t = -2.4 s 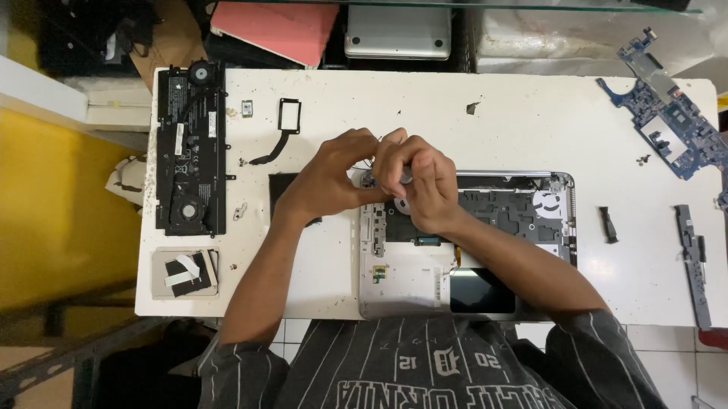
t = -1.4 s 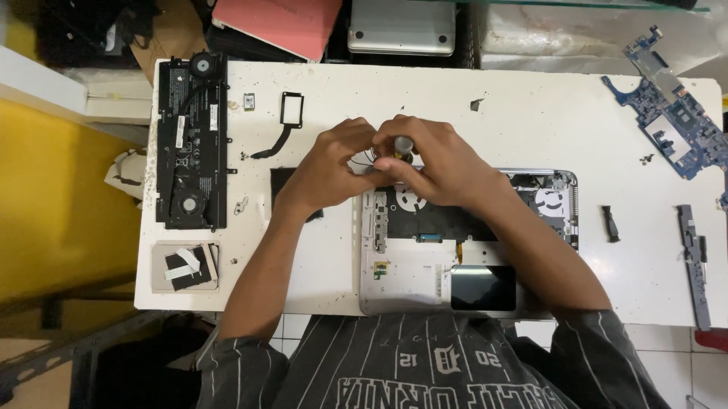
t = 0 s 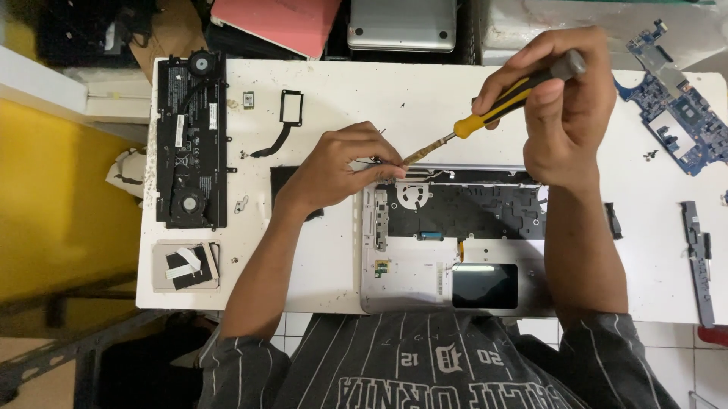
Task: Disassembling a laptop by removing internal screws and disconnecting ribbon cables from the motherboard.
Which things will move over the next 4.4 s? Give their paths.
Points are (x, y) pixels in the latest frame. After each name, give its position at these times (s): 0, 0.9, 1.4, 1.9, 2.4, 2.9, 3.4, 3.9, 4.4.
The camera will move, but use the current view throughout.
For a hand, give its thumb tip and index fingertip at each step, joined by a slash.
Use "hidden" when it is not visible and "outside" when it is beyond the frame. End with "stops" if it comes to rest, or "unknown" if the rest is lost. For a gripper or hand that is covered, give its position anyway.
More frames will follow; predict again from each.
yellow and grey screwdriver: (483, 118) (456, 127) (457, 149) (479, 160) (465, 168) (462, 165) (459, 165) (467, 168) (464, 162)
left hand: (403, 178)/(403, 171) (395, 183)/(396, 161) (392, 188)/(392, 165) (424, 202)/(426, 179) (436, 188)/(440, 183) (434, 189)/(434, 187) (430, 194)/(434, 184) (424, 189)/(430, 182) (424, 188)/(425, 181)
right hand: (553, 88)/(525, 59) (479, 68)/(476, 89) (495, 94)/(476, 107) (536, 122)/(510, 126) (515, 129)/(493, 133) (501, 128)/(480, 130) (503, 129)/(482, 131) (520, 131)/(503, 133) (504, 141)/(499, 130)

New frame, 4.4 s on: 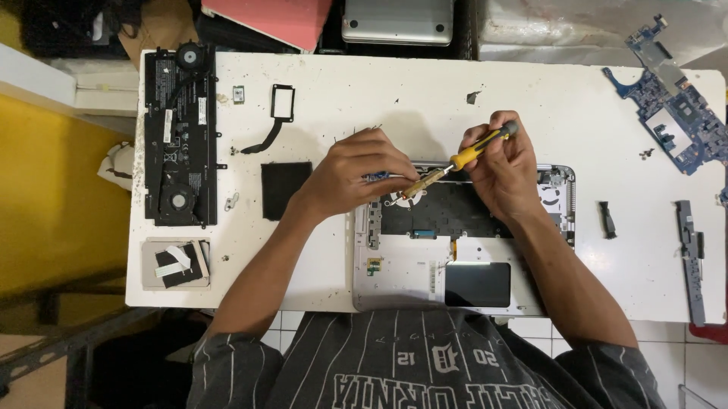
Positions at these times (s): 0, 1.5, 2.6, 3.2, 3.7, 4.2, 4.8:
yellow and grey screwdriver: (460, 160) (434, 151) (438, 150) (417, 145) (424, 147) (434, 152) (435, 156)
bunch of thin antenna wires: hidden (370, 152) (372, 139) (367, 137) (379, 135) (377, 137) (372, 136)
left hand: (418, 187)/(419, 181) (374, 158)/(372, 153) (383, 152)/(388, 148) (380, 154)/(380, 155) (379, 163)/(369, 154) (363, 161)/(368, 163) (380, 161)/(370, 164)
right hand: (500, 139)/(494, 127) (447, 145)/(492, 124) (449, 142)/(500, 115) (422, 140)/(465, 114) (432, 143)/(477, 118) (445, 150)/(490, 128) (443, 152)/(491, 127)

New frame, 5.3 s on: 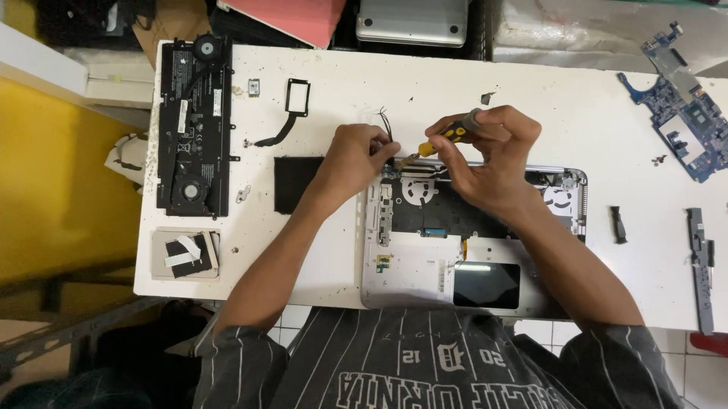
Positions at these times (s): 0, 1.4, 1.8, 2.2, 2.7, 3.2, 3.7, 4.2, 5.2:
yellow and grey screwdriver: (435, 144) (410, 142) stops
right hand: (437, 141)/(481, 114) (406, 144)/(436, 116) (407, 142)/(436, 116) (412, 139)/(437, 116) (408, 138)/(437, 110) (410, 133)/(445, 108) (413, 134)/(445, 108) (409, 133)/(441, 107) (407, 134)/(438, 107)

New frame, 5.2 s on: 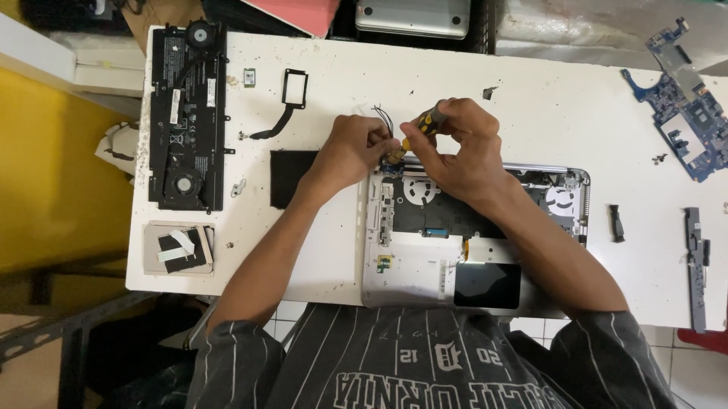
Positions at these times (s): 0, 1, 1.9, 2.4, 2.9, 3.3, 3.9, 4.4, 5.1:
yellow and grey screwdriver: (415, 134) (404, 144) (406, 123) (401, 143) hidden hidden hidden (406, 127) (417, 132)
left hand: (398, 142)/(394, 146) (384, 143)/(378, 157) (387, 138)/(363, 152) (382, 141)/(370, 160) (378, 147)/(385, 152) (379, 149)/(376, 155) (383, 142)/(371, 161) (381, 140)/(373, 157) (374, 143)/(379, 153)
right hand: (413, 130)/(447, 103) (413, 147)/(412, 134) (418, 114)/(396, 104) (424, 126)/(400, 128) (431, 125)/(399, 140) (409, 112)/(405, 162) (416, 110)/(397, 135) (434, 108)/(410, 110) (459, 108)/(400, 122)

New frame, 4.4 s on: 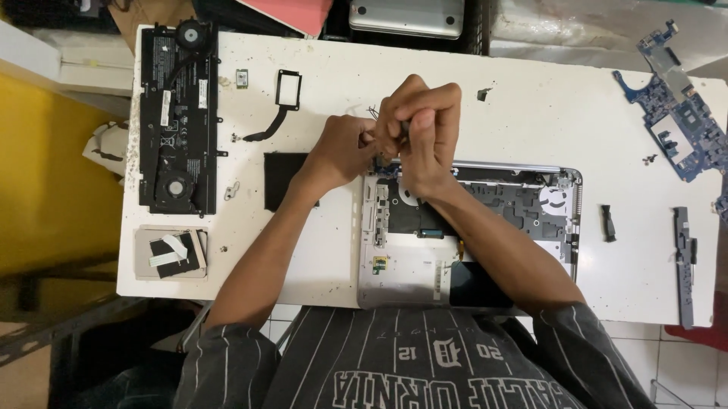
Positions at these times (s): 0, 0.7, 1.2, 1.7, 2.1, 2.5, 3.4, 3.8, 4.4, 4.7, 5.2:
yellow and grey screwdriver: (404, 130) (414, 134) (406, 135) (400, 132) (408, 126) (402, 120) (407, 122) (402, 129) (405, 121) (414, 124) (428, 138)
bunch of thin antenna wires: (373, 114) (374, 116) (374, 115) (374, 114) (372, 115) (371, 114) (371, 113) (372, 114) (371, 113) (374, 116) (385, 128)
left hand: (377, 141)/(370, 158) (370, 144)/(376, 153) (375, 145)/(373, 161) (377, 146)/(373, 162) (381, 144)/(364, 155) (370, 145)/(366, 159) (369, 143)/(368, 155) (372, 142)/(365, 159) (374, 140)/(364, 159) (380, 143)/(363, 157) (400, 145)/(379, 159)
right hand: (432, 111)/(407, 112) (457, 110)/(398, 124) (421, 132)/(407, 120) (417, 117)/(402, 115) (428, 108)/(404, 116) (417, 117)/(403, 106) (438, 100)/(390, 121) (429, 107)/(382, 128) (423, 116)/(394, 106) (425, 113)/(400, 105) (470, 84)/(437, 88)

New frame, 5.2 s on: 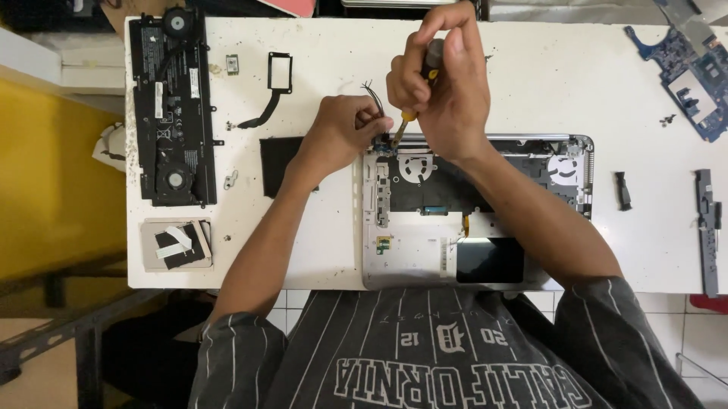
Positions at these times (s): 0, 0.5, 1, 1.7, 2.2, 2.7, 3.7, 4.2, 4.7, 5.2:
yellow and grey screwdriver: (414, 102) (408, 102) (402, 100) (403, 103) (472, 99) (509, 96) (523, 143) (500, 115) (482, 131) (487, 109)
bunch of thin antenna wires: (374, 100) (375, 99) (371, 98) (370, 100) (380, 121) stops
left hand: (394, 120)/(373, 136) (398, 116)/(375, 92) (396, 117)/(372, 93) (395, 119)/(367, 99) (412, 162)/(416, 127) (417, 146)/(412, 134) (462, 163)/(459, 154) (435, 128)/(437, 116) (435, 134)/(436, 126) (424, 141)/(420, 133)
right hand: (453, 36)/(420, 46) (445, 52)/(414, 60) (429, 62)/(401, 67) (434, 59)/(406, 65) (586, 24)/(532, 40) (663, 36)/(602, 50) (629, 122)/(590, 125) (557, 95)/(543, 103) (488, 141)/(484, 126) (497, 118)/(499, 108)

